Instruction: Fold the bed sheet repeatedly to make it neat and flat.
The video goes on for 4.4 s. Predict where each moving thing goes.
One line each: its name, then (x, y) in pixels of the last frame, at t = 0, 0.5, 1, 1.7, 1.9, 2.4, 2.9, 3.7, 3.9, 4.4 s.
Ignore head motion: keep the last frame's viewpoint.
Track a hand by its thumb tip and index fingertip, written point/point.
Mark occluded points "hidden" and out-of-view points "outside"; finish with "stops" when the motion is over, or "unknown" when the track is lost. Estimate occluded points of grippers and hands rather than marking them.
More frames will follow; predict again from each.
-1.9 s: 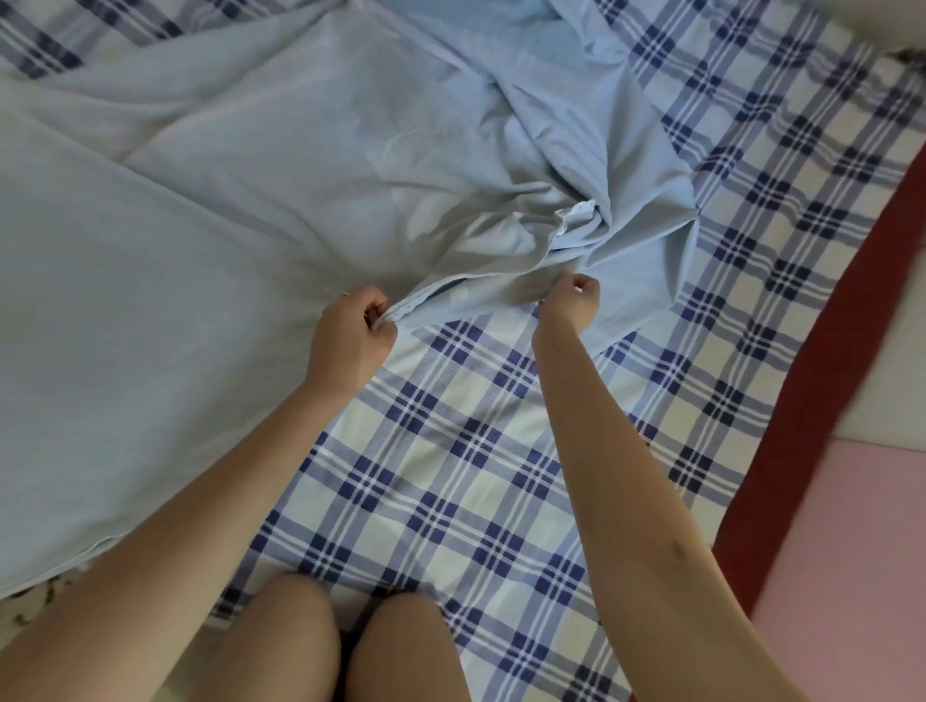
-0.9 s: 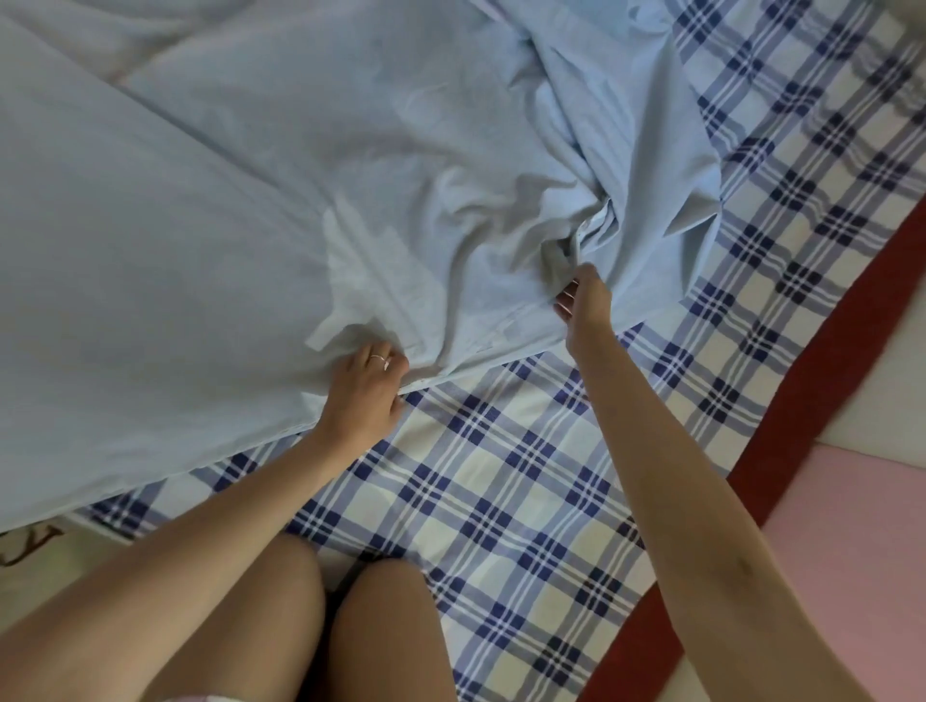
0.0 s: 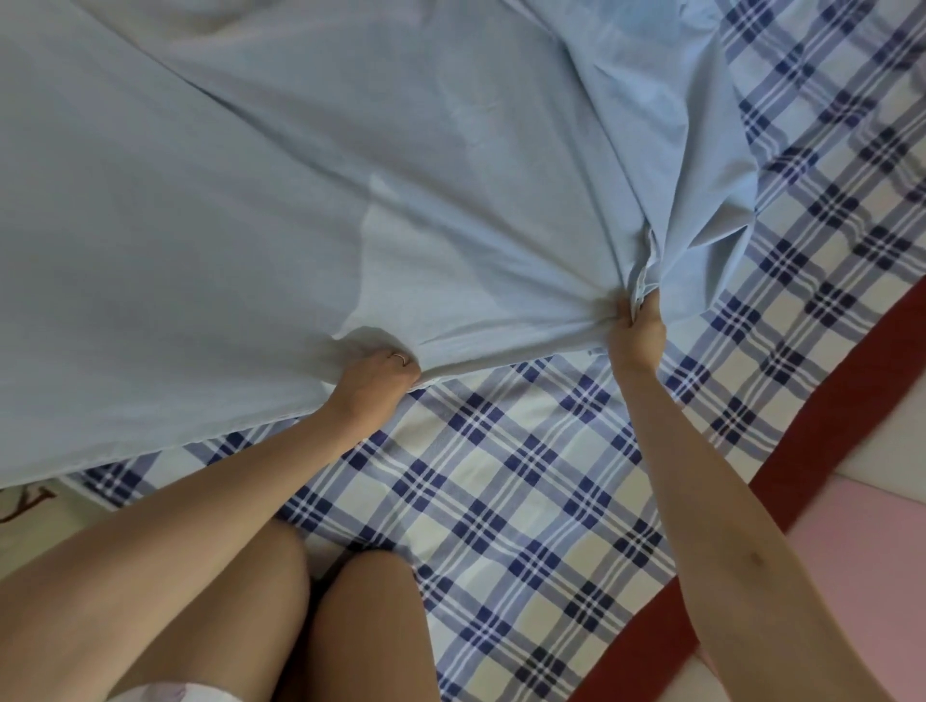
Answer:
light blue-grey bed sheet: (340, 203) (334, 204) (327, 176) (185, 179) (139, 200) (184, 193) (437, 83) (489, 172) (501, 163) (501, 209)
left hand: (386, 390)/(401, 376) (383, 413)/(389, 385) (388, 364)/(406, 348) (331, 160)/(383, 191) (350, 302)/(355, 287) (327, 208)/(311, 194) (750, 217)/(768, 157) (531, 47)/outside outside (535, 133)/(546, 155)
right hand: (629, 304)/(637, 291) (609, 312)/(647, 302) (639, 257)/(690, 256) (385, 414)/(390, 386) (373, 403)/(362, 386) (548, 276)/(535, 268) (839, 224)/(914, 238) (639, 227)/(662, 237) stops

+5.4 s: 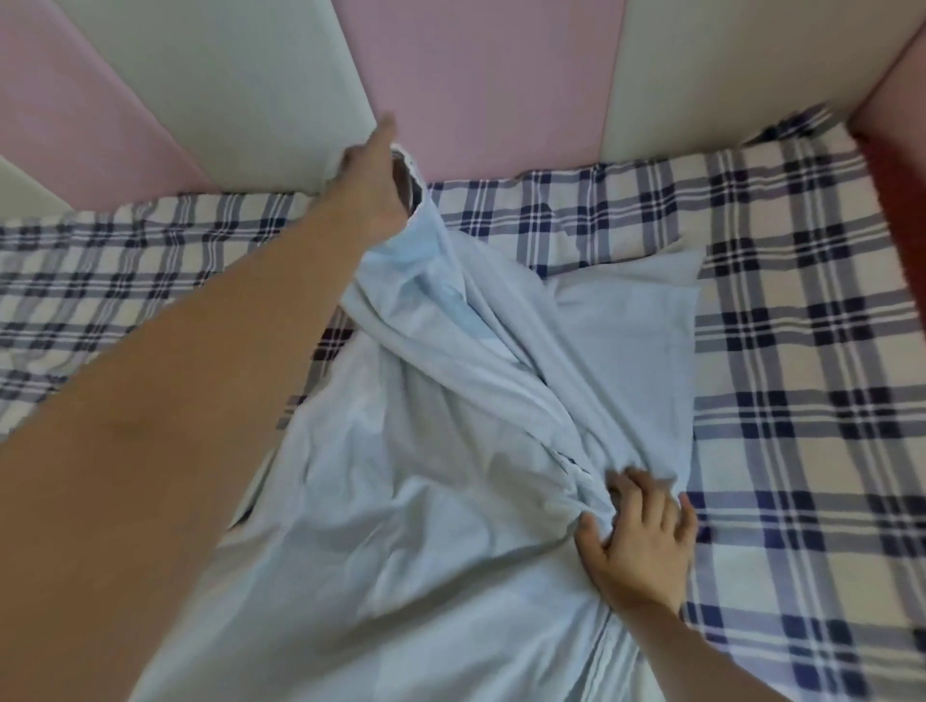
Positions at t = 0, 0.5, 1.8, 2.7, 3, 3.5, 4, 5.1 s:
light blue-grey bed sheet: (420, 507) (459, 543) (379, 453) (434, 528) (441, 500) (422, 437) (440, 383) (525, 458)
left hand: (406, 122)/(408, 158) (536, 490)/(417, 426) (459, 450)/(416, 419) (617, 649)/(620, 654) (465, 318)/(447, 322) (647, 388)/(642, 303) (652, 374)/(627, 337) (532, 242)/(527, 240)
right hand: (586, 516)/(615, 486) (594, 512)/(623, 481) (525, 400)/(512, 360) (679, 506)/(679, 465) stops

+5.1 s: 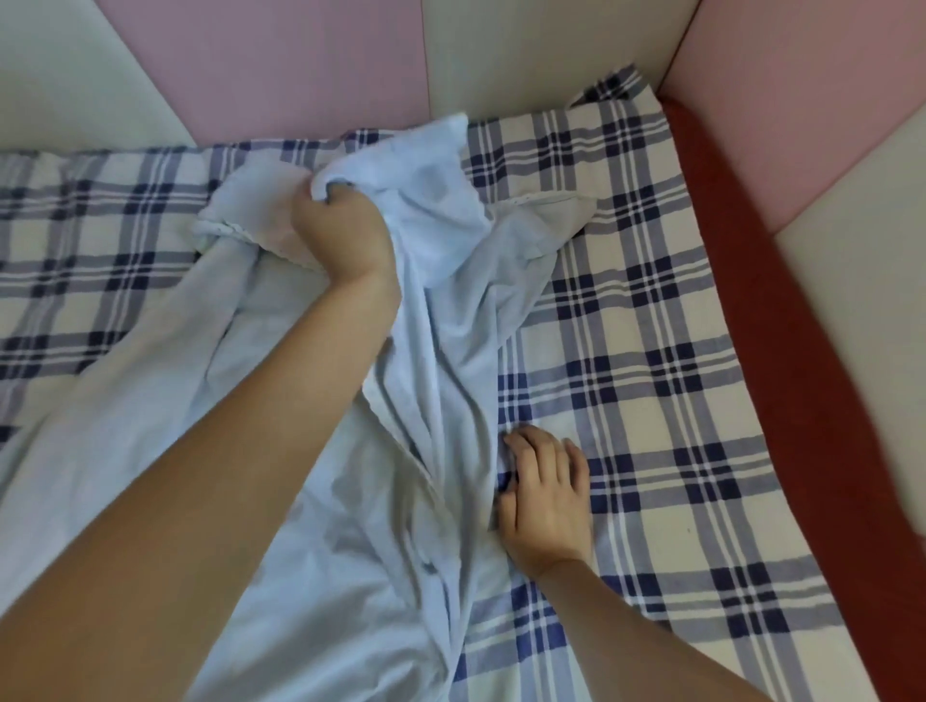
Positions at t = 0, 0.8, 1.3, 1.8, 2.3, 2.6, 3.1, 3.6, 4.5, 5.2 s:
light blue-grey bed sheet: (340, 463) (268, 429) outside hidden hidden hidden hidden hidden hidden hidden
left hand: (313, 204)/(317, 202) (453, 312)/(473, 279) outside outside unknown
right hand: (512, 489)/(509, 441) (509, 481)/(505, 440) outside outside unknown

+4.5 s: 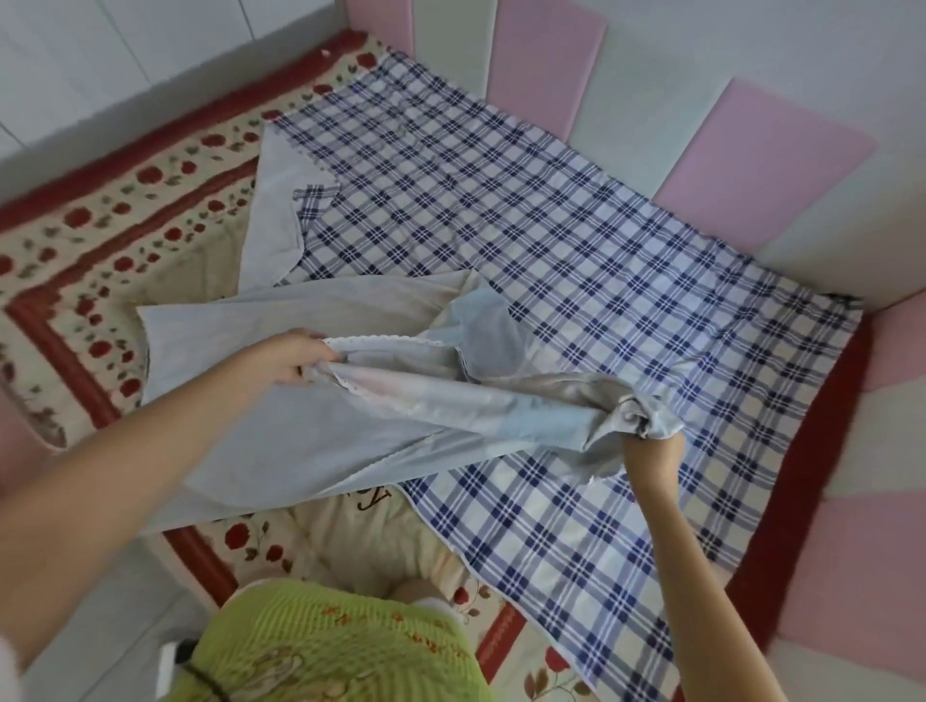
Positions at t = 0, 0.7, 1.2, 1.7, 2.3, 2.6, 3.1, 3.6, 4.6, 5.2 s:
light blue-grey bed sheet: (362, 412) (261, 404) (92, 453) (15, 499) outside outside outside outside outside (90, 574)
left hand: (341, 368)/(349, 364) (174, 217)/(204, 214) (139, 279)/(125, 292) (236, 630)/(228, 623) (115, 660)/(214, 619) (103, 616)/(159, 585) (45, 604)/(120, 635) (59, 643)/(73, 692) outside/(93, 677) (105, 440)/(152, 432)
right hand: (636, 423)/(629, 428) (525, 472)/(530, 467) (398, 522)/(378, 541) (279, 593)/(247, 604) (219, 690)/(204, 699) outside/(97, 696) outside outside (105, 679)/(103, 644) outside

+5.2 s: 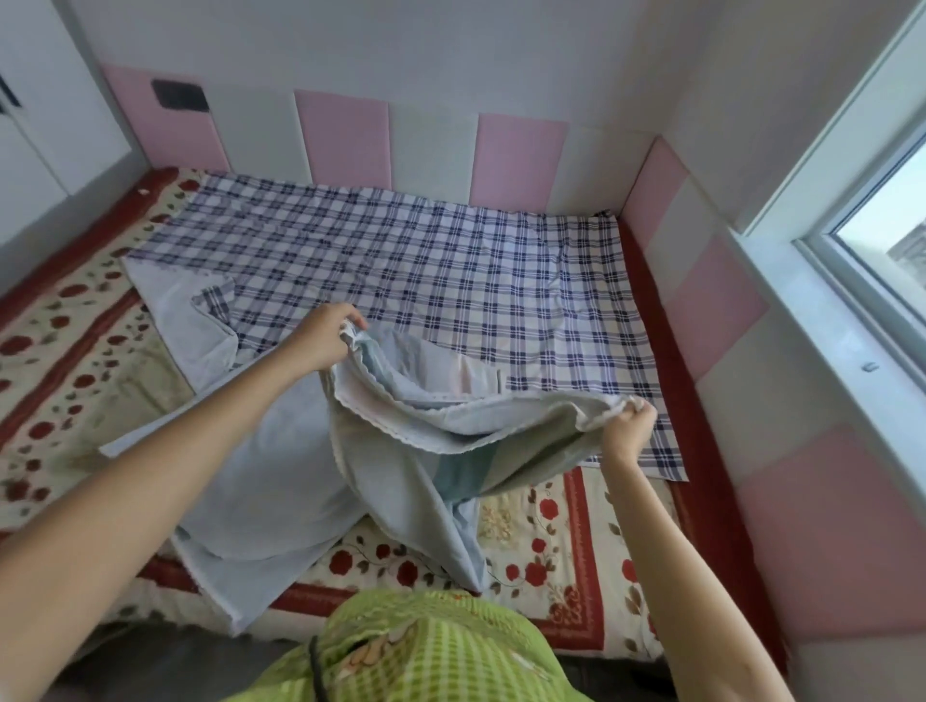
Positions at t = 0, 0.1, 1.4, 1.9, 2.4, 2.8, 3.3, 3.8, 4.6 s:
light blue-grey bed sheet: (354, 456) (356, 446) (341, 443) (377, 413) (381, 415) (382, 404) (373, 395) (371, 407) (357, 426)
left hand: (336, 341)/(359, 327) (322, 305)/(337, 300) (310, 289)/(331, 297) (426, 177)/(430, 175) (398, 217)/(410, 194) (470, 212)/(484, 190) (447, 220)/(471, 203) (417, 239)/(441, 235) (388, 231)/(405, 237)
right hand: (627, 410)/(621, 404) (628, 426)/(622, 422) (605, 483)/(610, 465) (576, 443)/(590, 440) (600, 474)/(608, 471) (464, 363)/(465, 316) (440, 317)/(456, 311) (487, 384)/(485, 369) (402, 447)/(411, 446)

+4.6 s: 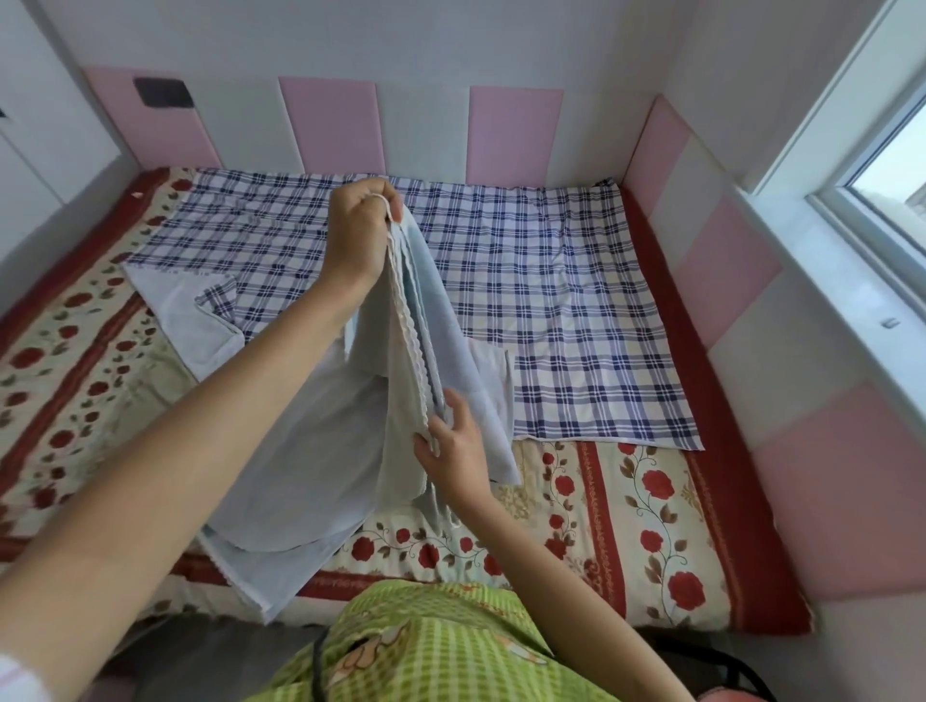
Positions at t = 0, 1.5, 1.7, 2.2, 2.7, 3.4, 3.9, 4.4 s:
light blue-grey bed sheet: (369, 420) (409, 358) (406, 354) (390, 389) (352, 423) (397, 303) (414, 182) (368, 210)
left hand: (384, 218)/(402, 223) (313, 168)/(336, 162) (294, 156)/(320, 142) (297, 246)/(319, 226) (308, 344)/(344, 337) (343, 105)/(341, 111) outside outside
right hand: (416, 437)/(425, 435) (660, 311)/(652, 296) (655, 305)/(646, 290) (627, 360)/(641, 347) (497, 452)/(517, 487) (591, 186)/(587, 189) (597, 9)/(599, 15) (585, 84)/(579, 79)

